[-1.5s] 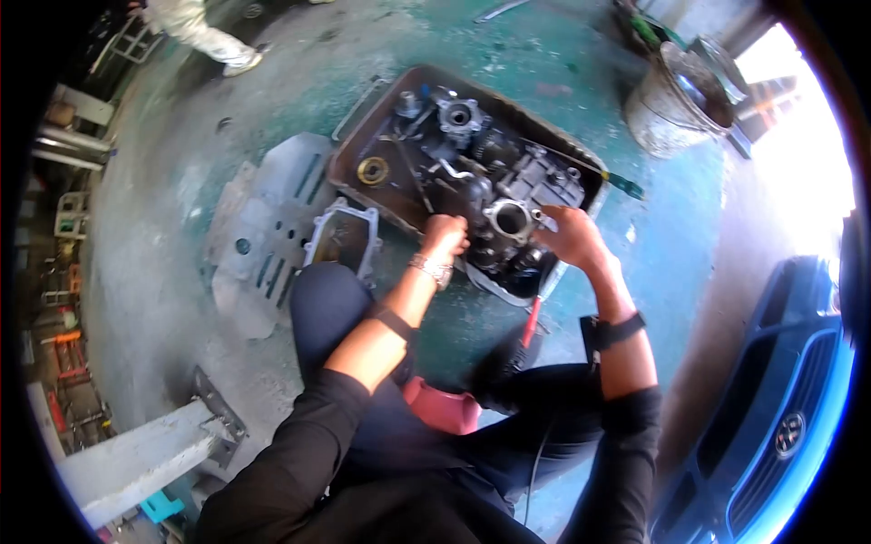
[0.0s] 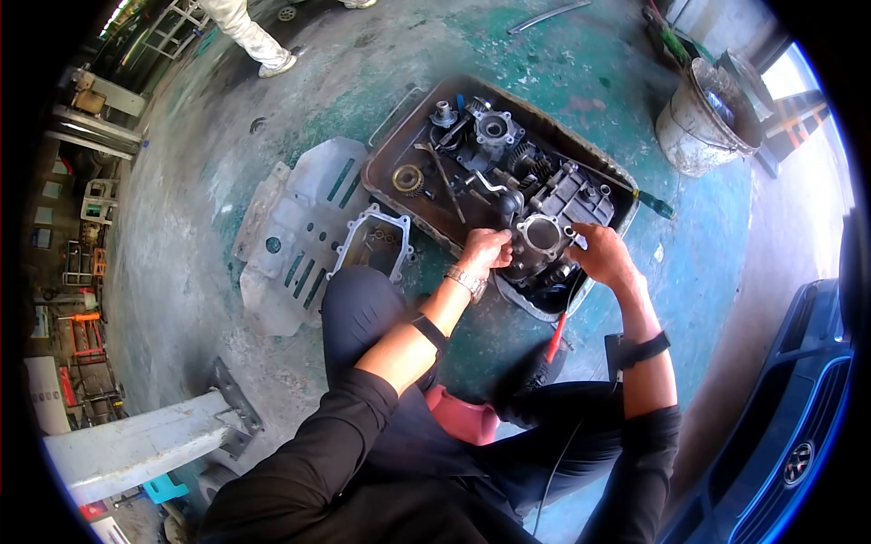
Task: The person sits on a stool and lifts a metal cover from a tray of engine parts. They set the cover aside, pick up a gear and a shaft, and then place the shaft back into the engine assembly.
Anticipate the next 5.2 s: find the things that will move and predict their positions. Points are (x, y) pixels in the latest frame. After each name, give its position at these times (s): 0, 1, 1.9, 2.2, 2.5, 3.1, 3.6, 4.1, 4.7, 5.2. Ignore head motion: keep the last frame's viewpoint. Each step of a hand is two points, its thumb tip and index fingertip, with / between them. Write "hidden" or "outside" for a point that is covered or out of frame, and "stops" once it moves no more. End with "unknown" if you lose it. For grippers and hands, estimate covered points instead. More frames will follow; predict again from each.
left hand: (508, 226)/(510, 238) (501, 230)/(506, 237) (501, 214)/(497, 212) (506, 212)/(500, 197) (514, 204)/(505, 188) (493, 173)/(500, 174) (500, 176)/(513, 181) (537, 192)/(537, 193) (536, 197)/(540, 201) (536, 202)/(537, 209)
right hand: (574, 244)/(574, 230) (574, 245)/(573, 223) (575, 246)/(576, 223) (576, 247)/(577, 223) (586, 250)/(593, 230) (622, 281)/(642, 275) (606, 287)/(623, 280) (613, 280)/(637, 268) stops

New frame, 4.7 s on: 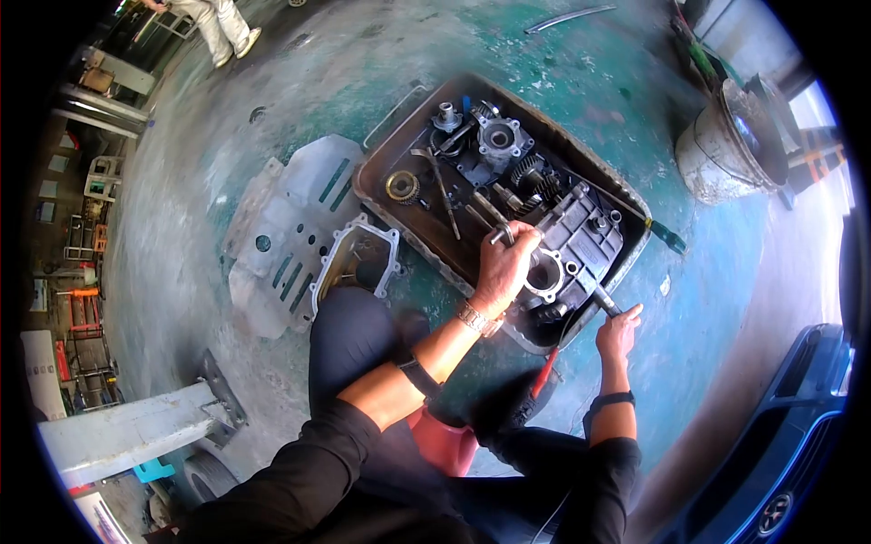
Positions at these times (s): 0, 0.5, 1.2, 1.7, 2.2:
grey metal gearbox housing with shaft and lever: (555, 262) (564, 261) (567, 250) (535, 265) (529, 280)
left hand: (535, 234)/(540, 238) (535, 238)/(536, 245) (534, 233)/(525, 229) (510, 255)/(478, 237) (255, 151)/(262, 153)
right hand: (612, 317)/(643, 304) (612, 316)/(642, 302) (609, 311)/(645, 294) (628, 316)/(663, 277) (596, 347)/(633, 308)

